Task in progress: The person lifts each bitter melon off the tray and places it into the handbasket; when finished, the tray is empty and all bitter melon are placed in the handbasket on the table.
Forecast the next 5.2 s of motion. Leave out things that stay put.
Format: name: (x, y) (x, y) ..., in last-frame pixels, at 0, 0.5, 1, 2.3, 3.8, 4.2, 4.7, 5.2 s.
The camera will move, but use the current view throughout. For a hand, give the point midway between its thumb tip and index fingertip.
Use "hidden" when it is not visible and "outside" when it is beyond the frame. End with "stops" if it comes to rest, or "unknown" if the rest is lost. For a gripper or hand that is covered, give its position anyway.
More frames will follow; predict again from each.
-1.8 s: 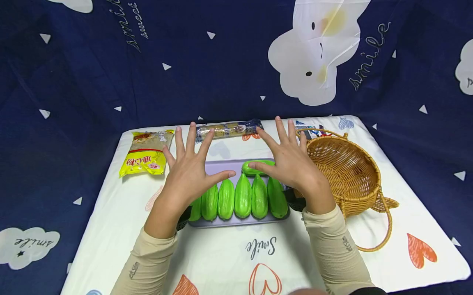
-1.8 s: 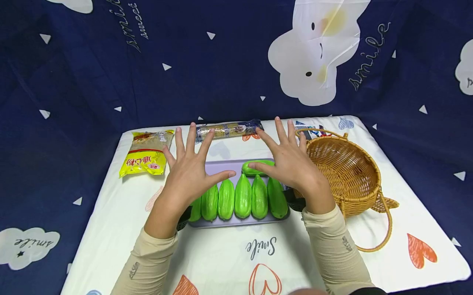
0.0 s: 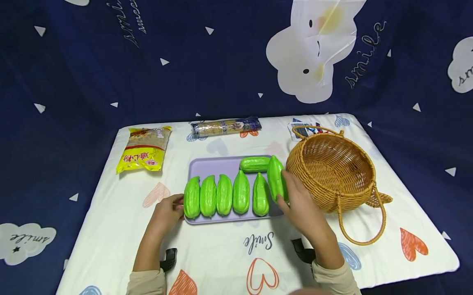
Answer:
green bitter melon: (276, 179) (320, 148) (313, 154) (328, 171) stops
green bitter melon: (260, 196) (260, 196) (260, 196) (260, 196) (316, 149) (313, 154) (307, 165) (308, 164)
right hand: (278, 182) (318, 154) (312, 158) (256, 198) (310, 160) (313, 161) (297, 165) (237, 194)

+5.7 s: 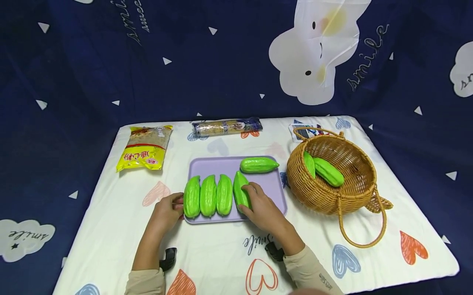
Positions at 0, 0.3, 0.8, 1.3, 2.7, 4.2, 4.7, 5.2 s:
green bitter melon: (241, 193) (243, 191) (280, 161) (317, 152) (313, 170) stops
green bitter melon: (225, 195) (225, 195) (225, 195) (225, 195) (225, 195) (266, 166) (320, 153) (317, 156)
right hand: (235, 197) (239, 195) (276, 171) (312, 160) (219, 200) (261, 180) (313, 163) (314, 166)

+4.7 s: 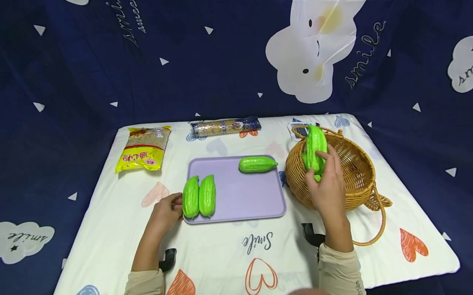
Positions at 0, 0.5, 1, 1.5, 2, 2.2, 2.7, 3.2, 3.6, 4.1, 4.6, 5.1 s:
green bitter melon: (207, 197) (207, 197) (207, 197) (206, 196) (210, 195) (211, 195) (214, 192) (267, 157) (329, 153) (324, 170) (333, 180) (333, 180)
right hand: (311, 162) (312, 164) (264, 171) (204, 197) (202, 202) (204, 203) (209, 198) (266, 169) (323, 163) (316, 164) (230, 182) (185, 204)

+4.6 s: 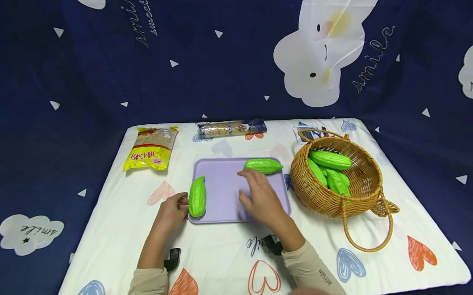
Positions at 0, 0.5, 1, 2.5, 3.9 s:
green bitter melon: (197, 197) (197, 197) (198, 197) (327, 167) (330, 180)
right hand: (236, 182) (190, 203) (187, 204) (329, 164) (256, 167)

